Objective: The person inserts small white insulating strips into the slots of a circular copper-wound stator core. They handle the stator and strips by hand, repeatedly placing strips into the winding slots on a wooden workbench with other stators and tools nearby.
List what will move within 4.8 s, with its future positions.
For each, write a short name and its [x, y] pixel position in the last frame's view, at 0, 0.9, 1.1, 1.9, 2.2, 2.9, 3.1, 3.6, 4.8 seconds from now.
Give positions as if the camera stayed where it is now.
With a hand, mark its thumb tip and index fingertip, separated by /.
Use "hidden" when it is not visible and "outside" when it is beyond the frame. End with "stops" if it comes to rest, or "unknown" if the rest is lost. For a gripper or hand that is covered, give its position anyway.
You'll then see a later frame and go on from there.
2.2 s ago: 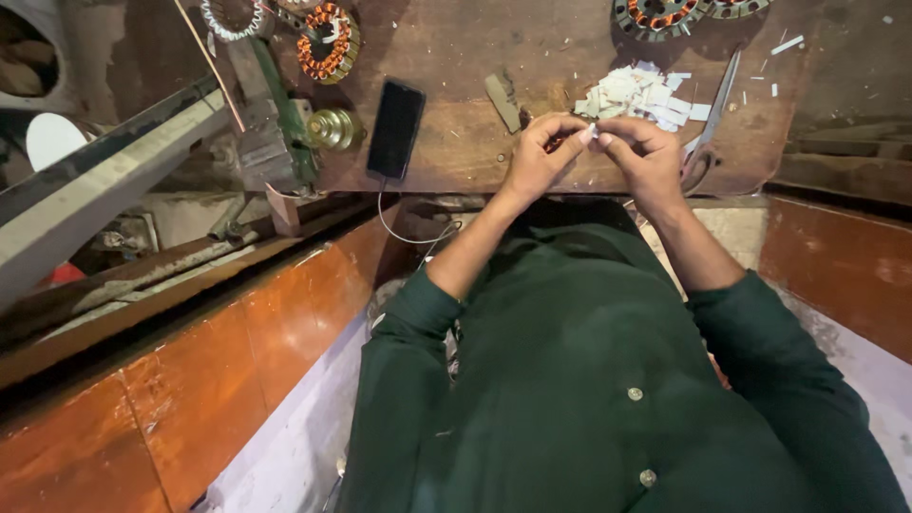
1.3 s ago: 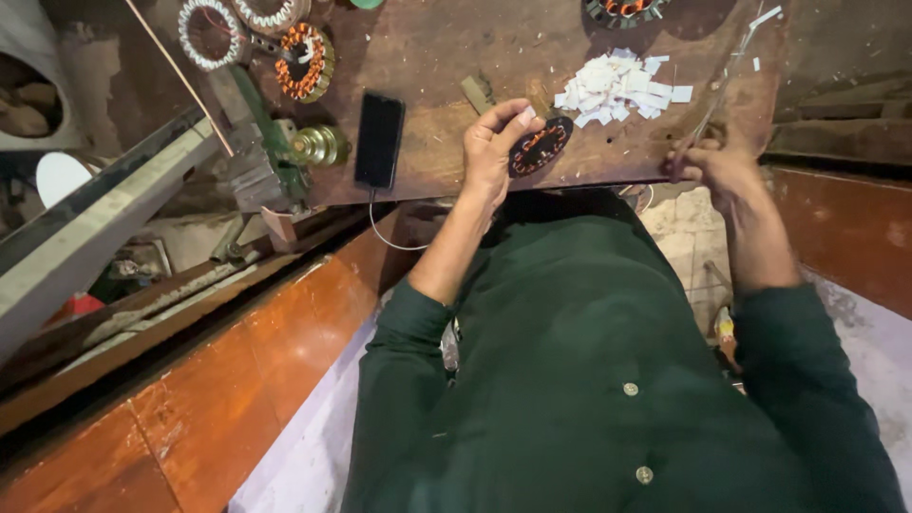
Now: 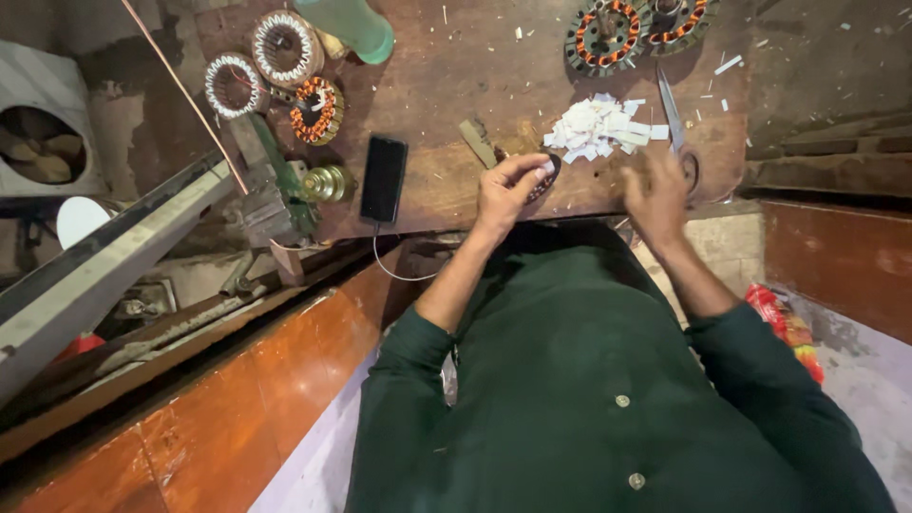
small white insulating strip: [549, 167] [550, 168] [550, 170] [552, 165] [536, 159] [534, 186] [531, 181] [535, 174] hidden
left hand: [542, 172]/[545, 159] [543, 171]/[545, 163] [542, 171]/[544, 163] [544, 172]/[523, 139] [544, 171]/[533, 142] [532, 184]/[525, 158] [532, 180]/[527, 155] [536, 182]/[531, 161] [531, 176]/[525, 163]
right hand: [628, 171]/[637, 150] [558, 170]/[552, 162] [559, 172]/[553, 165] [563, 178]/[555, 159] [562, 180]/[548, 161] [545, 185]/[540, 183] [542, 180]/[536, 178] [545, 182]/[540, 175] [540, 173]/[536, 172]

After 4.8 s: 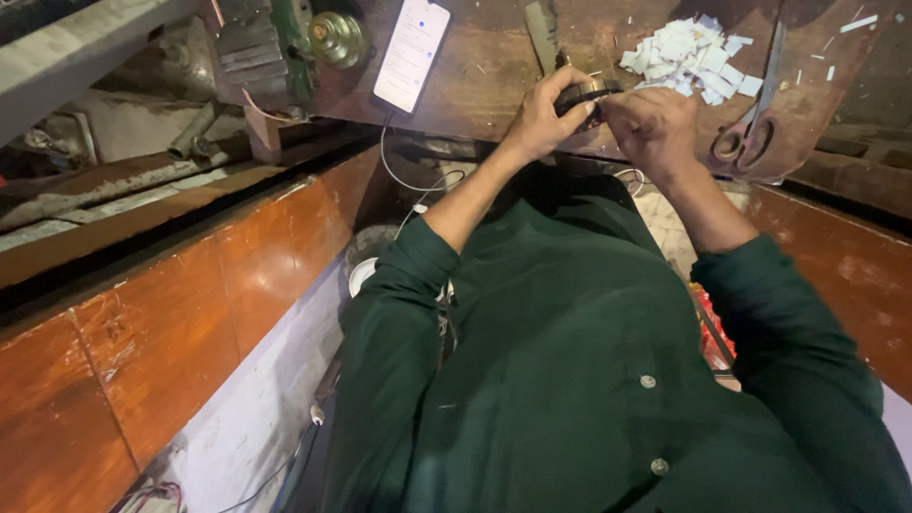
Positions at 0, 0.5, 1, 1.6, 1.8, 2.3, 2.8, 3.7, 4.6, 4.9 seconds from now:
copper-wound stator with shaft: [587, 98] [580, 94] [585, 94] [584, 95] [585, 97] [590, 144] [588, 155] [573, 92] [598, 98] [612, 99]
left hand: [587, 107]/[585, 88] [584, 104]/[579, 82] [586, 102]/[583, 86] [586, 107]/[586, 81] [589, 108]/[589, 84] [584, 159]/[579, 128] [583, 171]/[579, 141] [584, 109]/[585, 86] [616, 111]/[618, 109] [613, 119]/[616, 112]
right hand: [607, 106]/[605, 104] [603, 106]/[596, 106] [606, 106]/[597, 102] [608, 107]/[595, 103] [607, 103]/[600, 100] [612, 154]/[613, 125] [603, 164]/[611, 137] [599, 101]/[609, 92] [636, 112]/[628, 110] [629, 120]/[622, 112]

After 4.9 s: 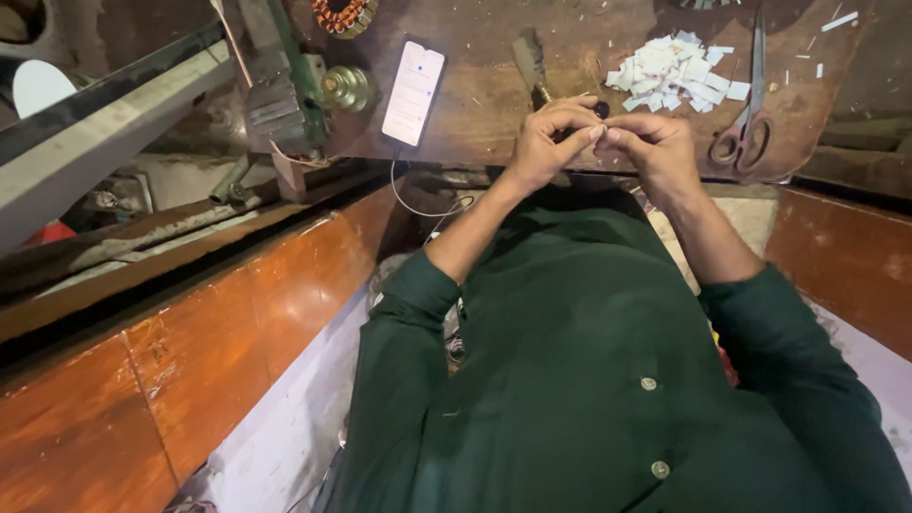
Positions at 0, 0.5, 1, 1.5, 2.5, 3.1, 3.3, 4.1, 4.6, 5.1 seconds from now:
copper-wound stator with shaft: [593, 114] [594, 116] [593, 108] [563, 121] [565, 119] [563, 118] [567, 118] [579, 165] [580, 164] [588, 154]
small white insulating strip: [601, 130] [605, 132] [604, 126] [583, 120] [581, 112] hidden hidden hidden hidden hidden
left hand: [594, 133]/[596, 126] [598, 139]/[600, 134] [597, 130]/[594, 115] [570, 134]/[567, 103] [569, 123]/[567, 107] [569, 125]/[566, 105] [569, 126]/[567, 102] [572, 182]/[565, 153] [572, 183]/[567, 153] [579, 171]/[578, 148]
right hand: [610, 132]/[602, 125] [612, 129]/[606, 129] [614, 135]/[609, 117] [593, 128]/[589, 122] [594, 116]/[590, 110] [585, 119]/[577, 117] [586, 118]/[582, 117] [594, 174]/[597, 148] [597, 173]/[598, 149] [596, 167]/[601, 138]

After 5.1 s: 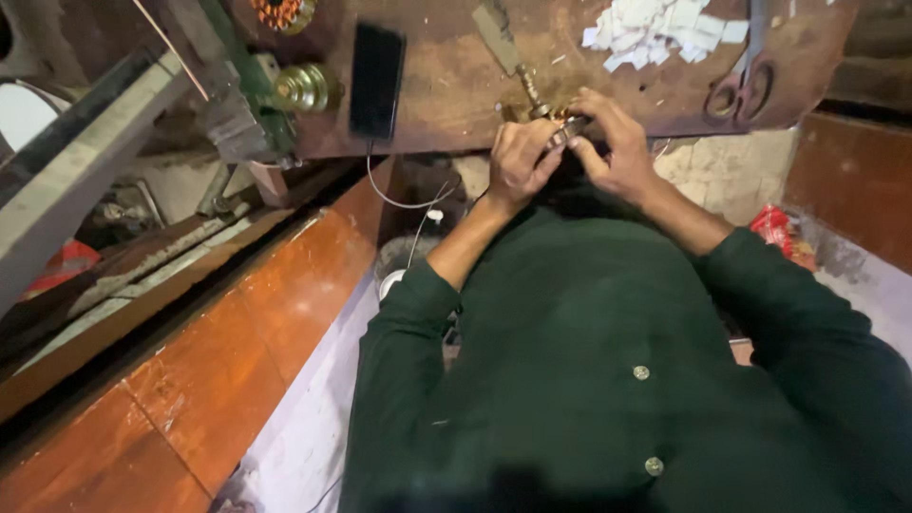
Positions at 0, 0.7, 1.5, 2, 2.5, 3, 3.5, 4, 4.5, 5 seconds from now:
copper-wound stator with shaft: [567, 128] [559, 97] [547, 89] [549, 84] [550, 82] [552, 80] [550, 78] [551, 80] [554, 79] [547, 85]
small white insulating strip: hidden [596, 33] [558, 95] [557, 93] [559, 83] hidden hidden hidden hidden hidden
left hand: [560, 148]/[555, 125] [557, 102]/[553, 68] [554, 98]/[550, 69] [554, 91]/[548, 61] [557, 93]/[547, 59] [552, 90]/[547, 69] stops
right hand: [578, 141]/[579, 110] [607, 45]/[598, 19] [572, 96]/[568, 92] [569, 88]/[562, 84] [570, 83]/[567, 80] [571, 83]/[570, 87] [569, 82]/[571, 85] [578, 79]/[575, 83] [575, 87]/[563, 84] [569, 83]/[583, 66]

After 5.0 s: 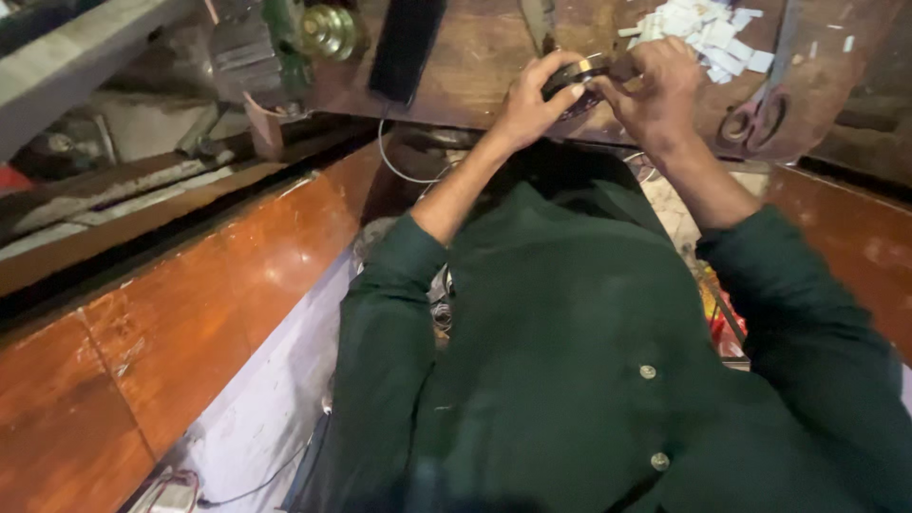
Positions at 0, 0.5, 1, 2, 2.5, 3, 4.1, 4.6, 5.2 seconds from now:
copper-wound stator with shaft: [577, 83] [589, 143] [590, 147] [585, 143] [667, 191] [777, 272] [617, 118] [595, 88] [607, 92]
left hand: [579, 92]/[580, 66] [577, 158]/[593, 126] [587, 166]/[592, 133] [586, 169]/[582, 137] [617, 208]/[642, 187] [735, 281]/[732, 273] [618, 126]/[613, 82] [592, 98]/[593, 68] [597, 102]/[595, 69]
right hand: [599, 85]/[618, 69] [601, 144]/[608, 112] [608, 146]/[604, 123] [597, 146]/[598, 124] [681, 204]/[713, 173] [754, 319]/[840, 296] [638, 121]/[641, 76] [608, 82]/[617, 51] [607, 107]/[625, 61]

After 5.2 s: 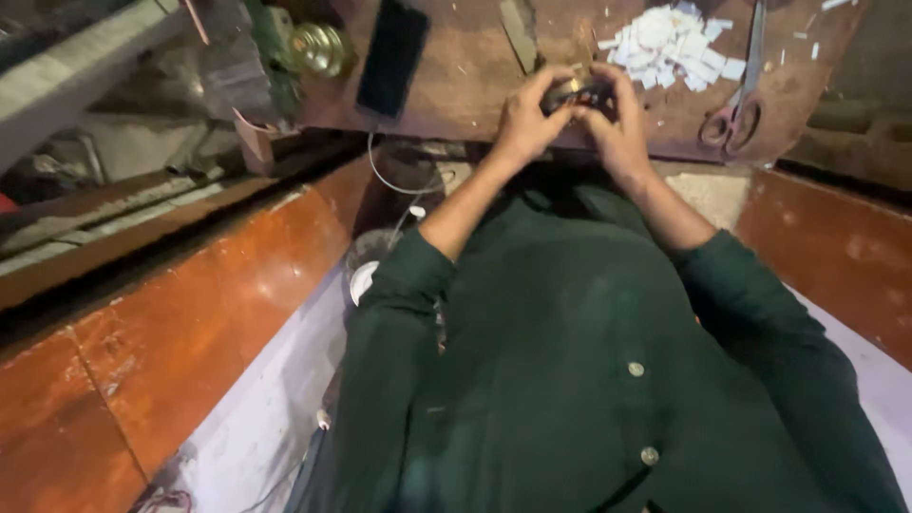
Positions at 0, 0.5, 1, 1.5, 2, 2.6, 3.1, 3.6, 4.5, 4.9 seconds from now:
copper-wound stator with shaft: [579, 98] [580, 89] [579, 93] [582, 93] [582, 83] [576, 67] [584, 77] [584, 77] [556, 113] [556, 119]
left hand: [569, 108]/[566, 77] [575, 103]/[570, 60] [561, 104]/[561, 71] [566, 95]/[565, 61] [572, 111]/[574, 80] [567, 92]/[566, 60] [571, 97]/[569, 66] [570, 97]/[563, 64] [565, 160]/[518, 79] [559, 166]/[526, 87]
right hand: [580, 114]/[594, 68] [595, 95]/[601, 63] [583, 90]/[596, 59] [588, 88]/[600, 51] [593, 101]/[605, 68] [587, 85]/[597, 49] [586, 95]/[605, 59] [587, 90]/[605, 53] [552, 127]/[568, 81] [552, 145]/[569, 94]

